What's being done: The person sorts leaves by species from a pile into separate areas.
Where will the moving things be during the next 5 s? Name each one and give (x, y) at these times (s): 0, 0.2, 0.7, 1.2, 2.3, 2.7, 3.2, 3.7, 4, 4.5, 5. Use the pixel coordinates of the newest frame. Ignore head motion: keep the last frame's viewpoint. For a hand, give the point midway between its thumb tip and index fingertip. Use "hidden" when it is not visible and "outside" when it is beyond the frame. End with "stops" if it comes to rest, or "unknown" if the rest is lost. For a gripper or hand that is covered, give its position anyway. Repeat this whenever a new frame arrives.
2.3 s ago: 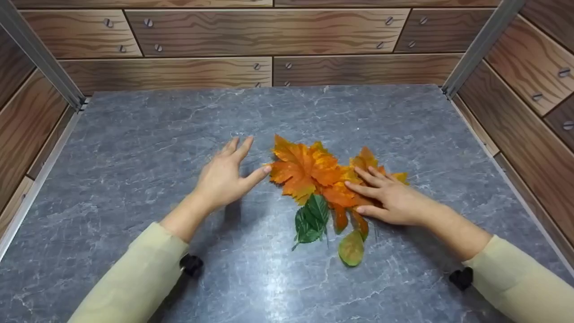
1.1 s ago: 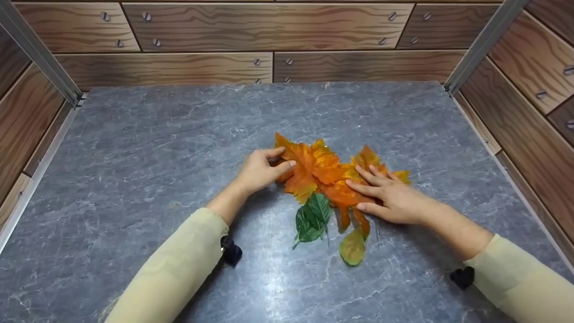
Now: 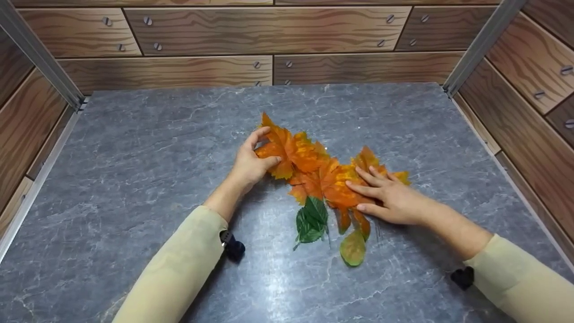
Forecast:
orange maple leaf: (289, 150) (287, 149) (262, 135) (217, 121) (161, 127) (159, 133) (159, 138) stops
left hand: (285, 148) (283, 145) (262, 134) (215, 121) (159, 126) (159, 135) (156, 140) (156, 142) (156, 141) (147, 141) (167, 122)

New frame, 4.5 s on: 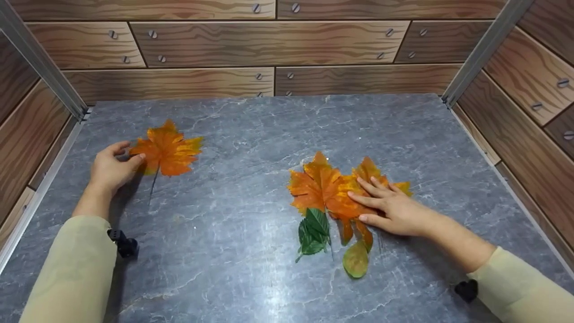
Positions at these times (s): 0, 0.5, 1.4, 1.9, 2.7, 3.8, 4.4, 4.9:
left hand: (150, 152) (170, 133) (275, 154) (303, 170) (315, 182) (321, 177) (330, 175) (332, 185)

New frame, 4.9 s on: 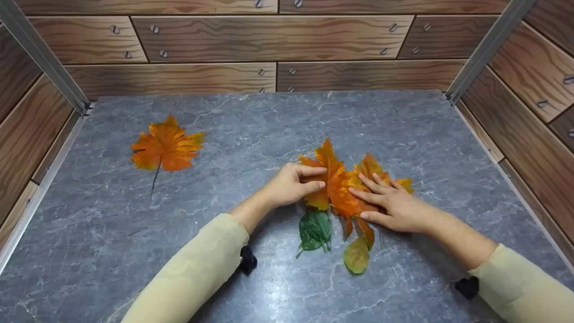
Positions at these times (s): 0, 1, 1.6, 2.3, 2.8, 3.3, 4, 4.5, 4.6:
orange maple leaf: (329, 179) (320, 151) (309, 119) (247, 92) (215, 91) (209, 102) (219, 124) (224, 134) (226, 137)
left hand: (333, 182) (322, 161) (309, 133) (247, 107) (219, 105) (213, 114) (221, 131) (228, 141) (230, 142)

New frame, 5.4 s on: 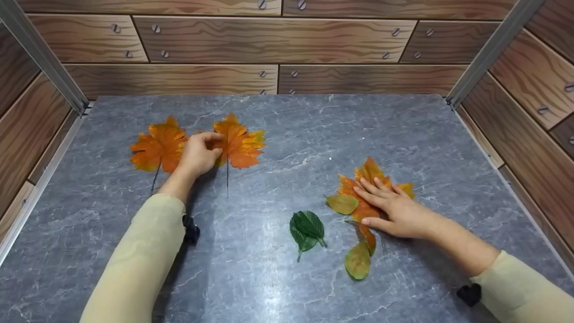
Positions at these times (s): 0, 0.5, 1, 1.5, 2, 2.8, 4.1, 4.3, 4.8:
left hand: (233, 148) (232, 147) (234, 154) (247, 180) stops

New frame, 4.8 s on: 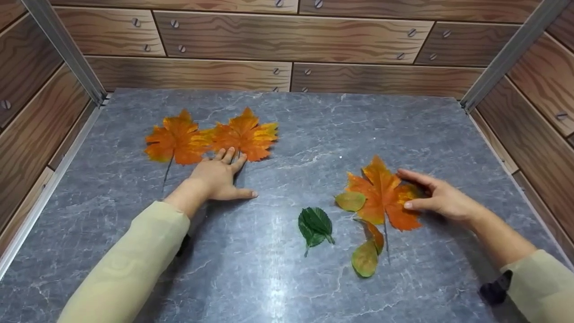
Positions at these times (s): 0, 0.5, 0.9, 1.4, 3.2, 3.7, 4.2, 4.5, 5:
orange maple leaf: (383, 195) (382, 195) (382, 194) (382, 193) (396, 157) (384, 135) (333, 126) (315, 123) (309, 134)
right hand: (404, 191) (403, 197) (401, 200) (402, 199) (416, 168) (404, 139) (369, 116) (350, 114) (332, 135)

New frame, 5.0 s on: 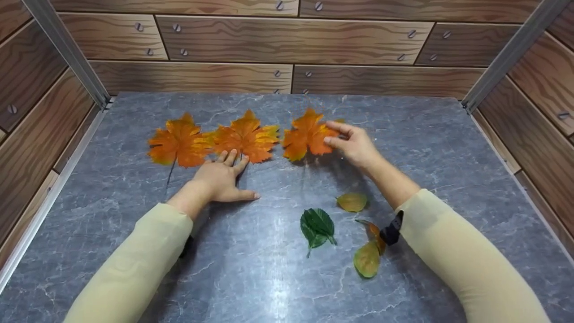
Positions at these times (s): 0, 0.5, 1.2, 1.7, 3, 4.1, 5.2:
right hand: (333, 137) (331, 152) (330, 152) (331, 155) (349, 156) (358, 195) (352, 209)

